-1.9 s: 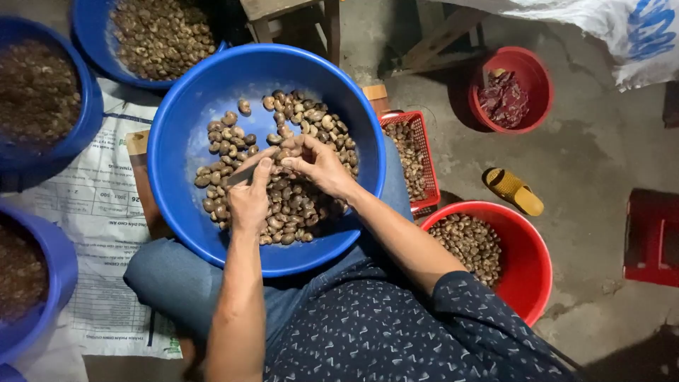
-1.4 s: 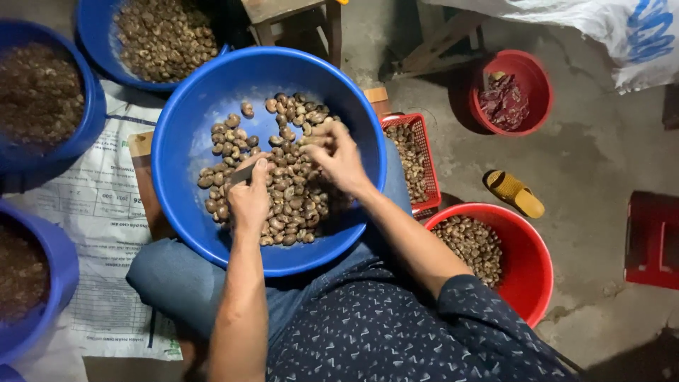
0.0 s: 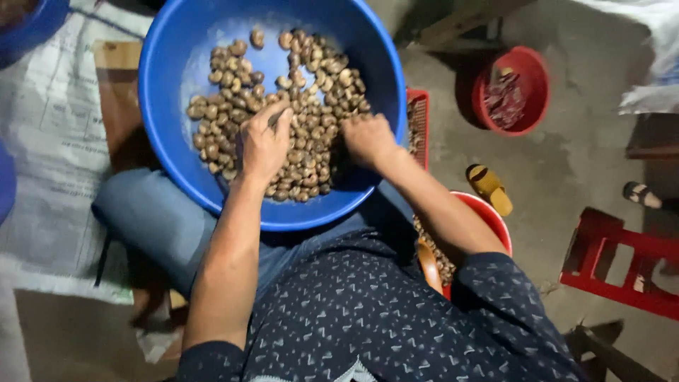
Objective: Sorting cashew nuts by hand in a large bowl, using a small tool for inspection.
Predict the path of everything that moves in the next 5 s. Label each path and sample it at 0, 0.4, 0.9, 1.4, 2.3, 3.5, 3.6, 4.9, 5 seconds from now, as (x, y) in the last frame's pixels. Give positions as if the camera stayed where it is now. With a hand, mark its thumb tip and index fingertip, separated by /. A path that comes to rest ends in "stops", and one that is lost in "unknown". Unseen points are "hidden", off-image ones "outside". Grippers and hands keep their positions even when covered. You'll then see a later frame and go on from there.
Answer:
handful of cashew nuts: hidden hidden (321, 111) (304, 112) (306, 116) (312, 112) stops
left hand: (287, 111)/(288, 106) (295, 116)/(298, 110) (298, 109)/(302, 103) (295, 108)/(299, 100) (303, 111)/(306, 106) (308, 118)/(309, 109) stops
right hand: (352, 129)/(351, 130) (340, 145)/(337, 133) (321, 118)/(316, 100) (311, 119)/(308, 97) (307, 125)/(307, 100) (309, 123)/(309, 97) (308, 126)/(309, 98) (311, 125)/(315, 101) (312, 123)/(315, 98)

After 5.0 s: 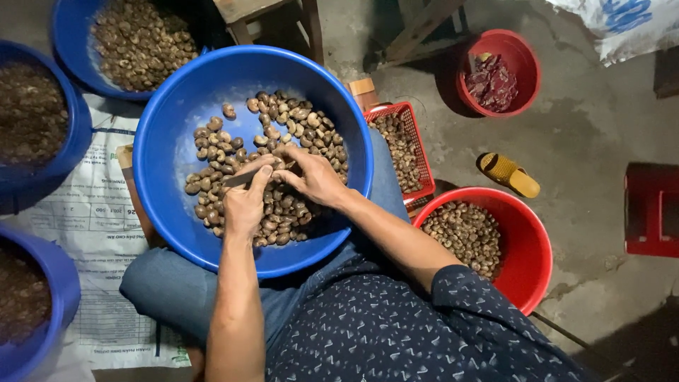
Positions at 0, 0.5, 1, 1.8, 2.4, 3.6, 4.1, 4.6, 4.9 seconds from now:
handful of cashew nuts: (278, 162) (275, 165) (275, 164) (277, 159) (390, 157) hidden hidden hidden hidden
handful of cashew nuts: hidden hidden hidden hidden hidden hidden (292, 162) (280, 174) (277, 167)
left hand: (270, 167)/(272, 160) (264, 166)/(267, 159) (262, 165)/(266, 158) (256, 162)/(262, 154) (252, 164)/(256, 158) (258, 169)/(263, 162) (263, 171)/(267, 163) (266, 171)/(273, 165) (261, 173)/(267, 163)
right hand: (277, 171)/(274, 148) (277, 174)/(276, 150) (279, 174)/(275, 151) (282, 159)/(274, 154) (388, 144)/(382, 141) (314, 168)/(302, 150) (294, 171)/(296, 158) (284, 169)/(274, 150) (281, 166)/(271, 150)

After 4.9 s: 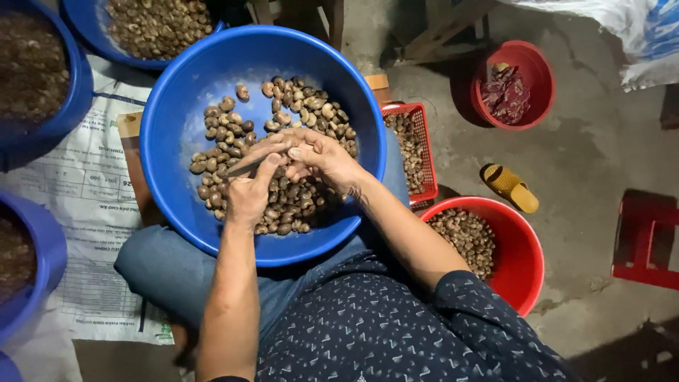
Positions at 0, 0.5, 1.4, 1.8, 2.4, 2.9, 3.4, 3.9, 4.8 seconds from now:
left hand: (275, 154)/(282, 145) (280, 151)/(286, 144) (274, 152)/(278, 142) (269, 150)/(275, 141) (264, 149)/(270, 139) (268, 153)/(274, 143) (278, 151)/(282, 143) (273, 150)/(278, 143) (263, 154)/(265, 144)
right hand: (295, 150)/(284, 132) (288, 160)/(288, 137) (294, 149)/(286, 131) (295, 149)/(285, 132) (296, 144)/(285, 130) (292, 148)/(290, 137) (295, 146)/(290, 130) (302, 150)/(301, 132) (465, 207)/(476, 202)

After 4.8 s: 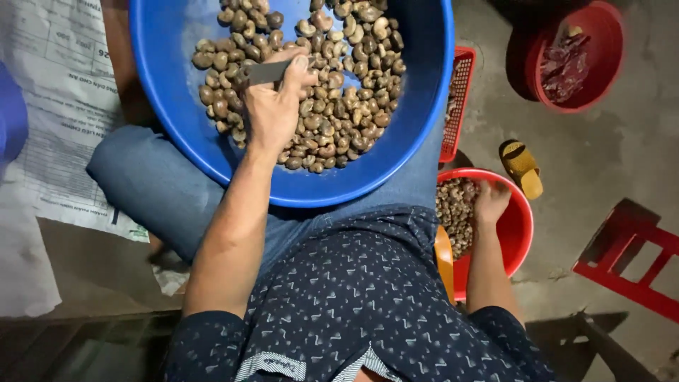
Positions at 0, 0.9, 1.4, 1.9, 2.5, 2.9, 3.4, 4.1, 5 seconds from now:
small flat metal blade: (268, 72) (289, 74) (288, 75) (278, 76) (280, 77) (278, 77) (289, 83) (287, 78) (291, 85)
left hand: (300, 63)/(303, 50) (318, 66)/(319, 57) (319, 64)/(323, 57) (318, 65)/(325, 56) (317, 66)/(328, 52) (318, 66)/(329, 52) (332, 75)/(341, 65) (323, 67)/(338, 63) (328, 70)/(336, 57)
right hand: (484, 181)/(497, 179) (354, 76)/(360, 61) (339, 71)/(333, 52) (336, 74)/(337, 54) (337, 79)/(343, 56) (338, 72)/(349, 48) (337, 79)/(353, 58) (340, 78)/(350, 54) (346, 69)/(340, 57)

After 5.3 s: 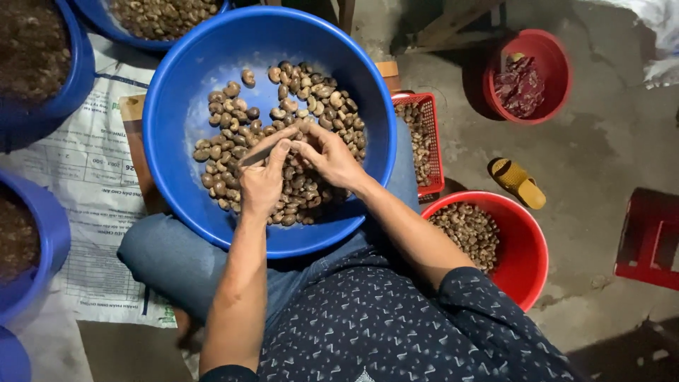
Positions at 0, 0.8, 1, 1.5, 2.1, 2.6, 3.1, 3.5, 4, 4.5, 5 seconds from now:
small flat metal blade: (258, 156) (241, 154) (232, 150) (247, 149) (251, 145) (256, 147) (245, 154) (251, 155) (257, 157) stops
handful of cashew nuts: (298, 138) (306, 128) (384, 126) hidden hidden hidden hidden hidden hidden hidden hidden
left hand: (288, 141)/(294, 131) (263, 139)/(270, 130) (256, 134)/(262, 126) (267, 138)/(271, 124) (271, 136)/(277, 128) (277, 134)/(281, 128) (270, 139)/(281, 128) (282, 142)/(289, 134) (290, 144)/(295, 137) (283, 141)/(289, 133) (283, 140)/(289, 133)
right hand: (297, 143)/(292, 133) (299, 140)/(303, 126) (377, 127)/(380, 110) (458, 215)/(463, 211) (344, 140)/(327, 120) (323, 130)/(315, 111) (304, 137)/(300, 119) (303, 142)/(301, 124) (302, 145)/(299, 123) (299, 147)/(302, 122) (297, 147)/(296, 131)

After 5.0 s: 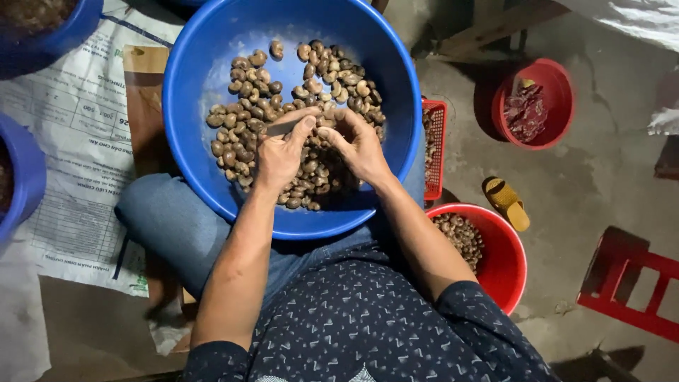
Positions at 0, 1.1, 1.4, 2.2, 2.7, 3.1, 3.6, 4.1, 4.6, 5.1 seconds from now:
small flat metal blade: (283, 127) (275, 133) (279, 134) (269, 127) (277, 127) (272, 126) (273, 128) (259, 131) (268, 135) (277, 136)
handful of cashew nuts: (324, 122) (329, 121) (330, 121) (450, 178) hidden hidden hidden hidden hidden hidden
left hand: (312, 120)/(318, 114) (314, 122)/(323, 116) (316, 125)/(324, 118) (298, 116)/(303, 109) (302, 118)/(310, 113) (297, 120)/(300, 109) (295, 122)/(301, 111) (287, 115)/(300, 104) (302, 120)/(312, 109) (311, 124)/(316, 112)
right hand: (322, 130)/(324, 113) (328, 125)/(330, 108) (330, 127)/(334, 108) (453, 163)/(462, 157) (467, 204)/(481, 195) (362, 109)/(359, 87) (350, 96)/(351, 87) (329, 106)/(325, 94) (330, 115)/(320, 109) (321, 123)/(317, 95)

